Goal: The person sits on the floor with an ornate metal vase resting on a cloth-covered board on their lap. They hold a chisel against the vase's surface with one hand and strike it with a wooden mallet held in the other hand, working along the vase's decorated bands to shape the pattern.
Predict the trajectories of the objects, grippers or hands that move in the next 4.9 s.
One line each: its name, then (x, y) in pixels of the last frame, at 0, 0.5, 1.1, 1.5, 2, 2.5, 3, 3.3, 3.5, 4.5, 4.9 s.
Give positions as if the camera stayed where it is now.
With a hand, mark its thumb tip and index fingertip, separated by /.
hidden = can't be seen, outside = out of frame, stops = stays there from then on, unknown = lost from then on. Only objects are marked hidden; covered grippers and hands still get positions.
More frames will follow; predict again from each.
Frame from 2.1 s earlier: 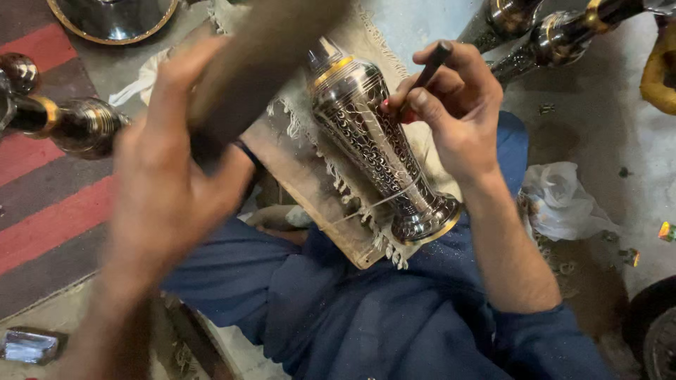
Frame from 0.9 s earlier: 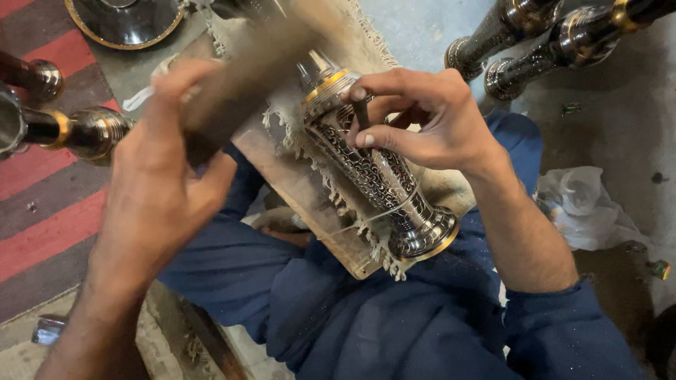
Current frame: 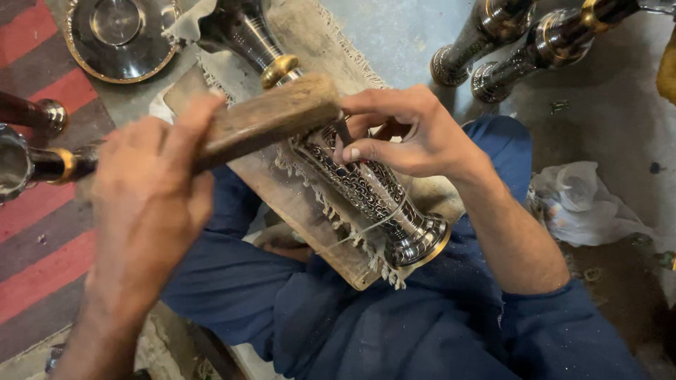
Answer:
wooden mallet stick: (217, 139) (190, 107) (208, 117) (206, 99) (220, 213) (227, 185) (217, 173) (219, 169) (215, 167) (208, 172) (194, 179)
small dark metal chisel: (344, 135) (342, 137) (355, 132) (420, 80) (343, 127) (326, 137) (323, 138) (322, 135) (321, 136) (321, 141) (333, 128)
left hand: (206, 171)/(198, 98) (202, 167)/(210, 96) (200, 145)/(219, 55) (192, 178)/(172, 100) (294, 217)/(262, 184) (242, 226)/(208, 184) (225, 214)/(194, 150) (226, 207)/(180, 147) (223, 202)/(174, 147) (212, 205)/(173, 144) (260, 199)/(218, 157)
right hand: (351, 152)/(335, 104) (348, 152)/(330, 113) (355, 153)/(353, 103) (411, 90)/(421, 53) (350, 146)/(324, 111) (337, 151)/(309, 114) (335, 149)/(307, 112) (335, 150)/(307, 112) (334, 150)/(306, 115) (333, 156)/(303, 123) (340, 148)/(317, 104)

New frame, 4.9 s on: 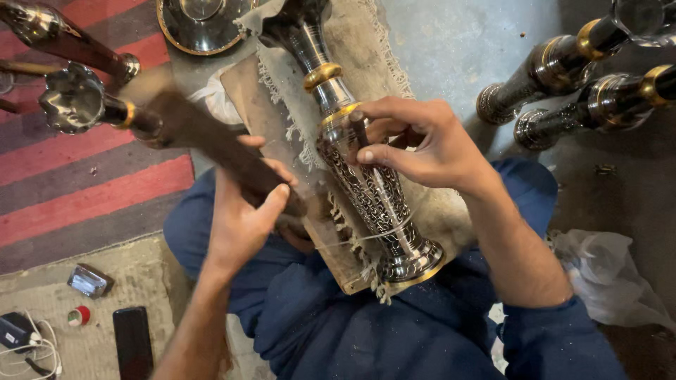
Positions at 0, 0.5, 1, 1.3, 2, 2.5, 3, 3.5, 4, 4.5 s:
wooden mallet stick: (227, 150) (240, 143) (225, 186) (237, 191) (256, 179) (241, 181) (241, 179) (253, 176) (206, 192) (214, 166)
small dark metal chisel: (361, 135) (354, 140) (342, 133) (337, 140) (333, 141) (333, 139) (337, 138) (339, 143) (338, 145) (344, 142)
left hand: (279, 184)/(253, 136) (227, 169)/(235, 107) (291, 207)/(256, 176) (286, 219)/(256, 188) (266, 210)/(233, 172) (258, 198)/(212, 155) (262, 204)/(232, 152) (251, 205)/(220, 151) (246, 209)/(222, 152) (273, 196)/(235, 155)
right hand: (364, 156)/(353, 110) (365, 159)/(355, 122) (354, 148)/(326, 112) (351, 153)/(321, 122) (350, 159)/(318, 129) (353, 154)/(323, 125) (355, 153)/(323, 125) (353, 156)/(321, 127) (356, 158)/(324, 132) (358, 157)/(329, 125)

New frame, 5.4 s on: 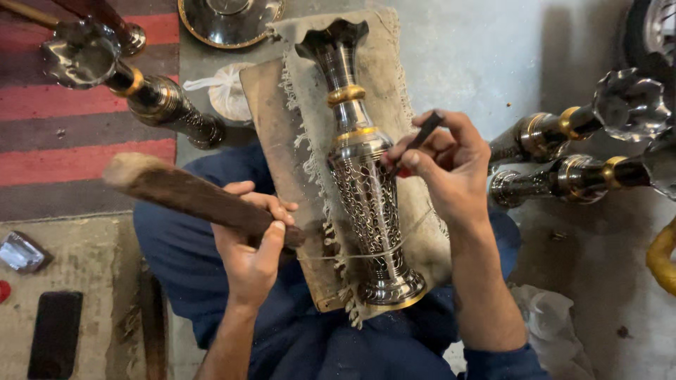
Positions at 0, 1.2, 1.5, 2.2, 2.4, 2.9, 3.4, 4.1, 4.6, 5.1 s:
wooden mallet stick: (206, 201) (264, 255) (264, 255) (249, 177) (269, 139) (254, 91) (250, 92) (291, 82) (255, 70) (264, 75)
small dark metal chisel: (417, 141) (461, 220) (450, 203) (396, 148) (399, 146) (401, 149) (397, 154) stops
left hand: (280, 222)/(247, 185) (375, 288)/(411, 273) (368, 289)/(408, 267) (265, 220)/(262, 193) (256, 174)/(266, 116) (266, 104)/(331, 53) (259, 97)/(319, 57) (279, 119)/(320, 42) (257, 80)/(320, 42) (264, 86)/(336, 50)
right hand: (407, 154)/(420, 122) (453, 224)/(470, 211) (438, 196)/(460, 176) (390, 156)/(407, 124) (388, 157)/(407, 126) (389, 161)/(414, 130) (388, 162)/(411, 129) (385, 163)/(402, 130) (386, 165)/(408, 124) (381, 161)/(398, 137)

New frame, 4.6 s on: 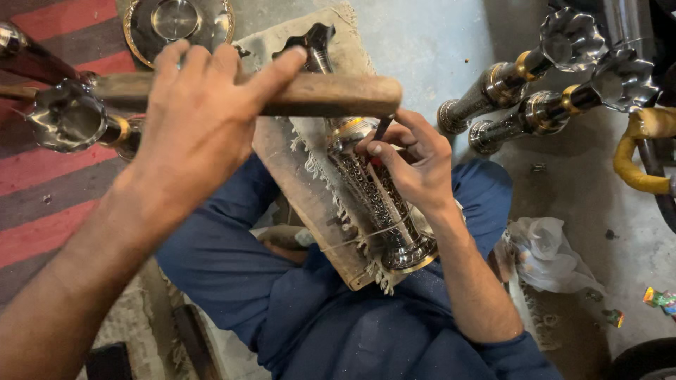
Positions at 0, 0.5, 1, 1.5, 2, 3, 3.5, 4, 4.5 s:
wooden mallet stick: (245, 94) (255, 96) (267, 102) (294, 97) (292, 86) (308, 79) (259, 79) (262, 73) (238, 87)
left hand: (243, 100)/(295, 52) (252, 104)/(312, 56) (248, 144)/(262, 69) (264, 139)/(295, 62) (267, 123)/(310, 48) (274, 122)/(312, 46) (251, 88)/(315, 43) (244, 97)/(305, 27) (231, 97)/(294, 45)
right hand: (376, 146)/(386, 103) (371, 144)/(380, 117) (386, 137)/(393, 111) (373, 150)/(390, 120) (368, 152)/(385, 121) (369, 155)/(382, 121) (369, 155)/(378, 122) (373, 147)/(381, 116) (369, 146)/(375, 120)

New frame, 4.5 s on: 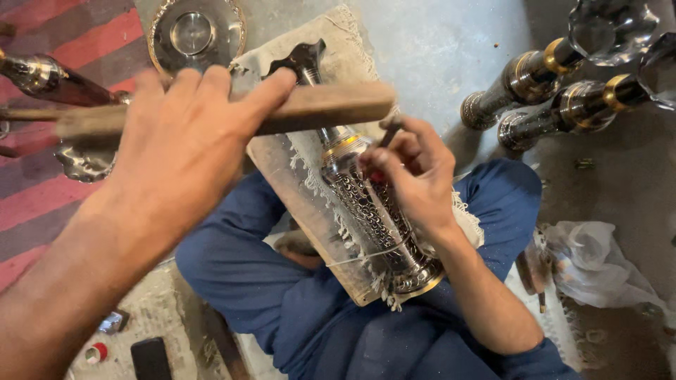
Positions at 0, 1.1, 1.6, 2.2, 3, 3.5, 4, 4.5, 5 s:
wooden mallet stick: (230, 114) (295, 124) (253, 116) (248, 121) (240, 112) (277, 89) (262, 119) (284, 173) (286, 133)
small dark metal chisel: (386, 140) (399, 151) (399, 144) (397, 145) (387, 147) (385, 146) (411, 139) (406, 155) (406, 150)
left hand: (229, 120)/(285, 64) (268, 172)/(279, 103) (233, 141)/(263, 80) (253, 140)/(291, 76) (244, 137)/(279, 72) (255, 130)/(277, 55) (256, 156)/(263, 98) (319, 206)/(301, 166) (278, 173)/(270, 104)
right hand: (379, 153)/(386, 125) (390, 162)/(400, 130) (388, 157)/(400, 126) (386, 161)/(398, 127) (380, 163)/(387, 127) (377, 164)/(381, 127) (401, 151)/(410, 120) (401, 165)/(401, 135) (397, 162)/(410, 130)

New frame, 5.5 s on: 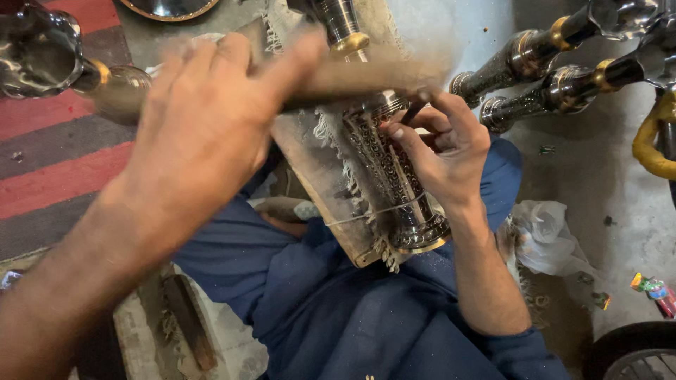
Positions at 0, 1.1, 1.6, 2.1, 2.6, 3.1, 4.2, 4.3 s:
wooden mallet stick: (266, 87) (260, 80) (297, 56) (259, 75) (297, 54) (258, 149) (280, 154) (262, 147)
small dark metal chisel: (409, 115) (404, 118) (401, 120) (396, 118) (400, 116) (420, 94) (350, 109) (347, 110)
left hand: (252, 102)/(314, 31) (252, 91)/(305, 26) (273, 105)/(297, 4) (247, 84)/(304, 23) (263, 81)/outside (262, 194)/(246, 140) (284, 196)/(266, 142) (275, 190)/(242, 126)
right hand: (396, 128)/(424, 83) (395, 131)/(410, 93) (392, 132)/(400, 98) (388, 134)/(405, 88) (390, 129)/(401, 95) (415, 108)/(414, 65) (361, 128)/(336, 95) (363, 129)/(335, 95)

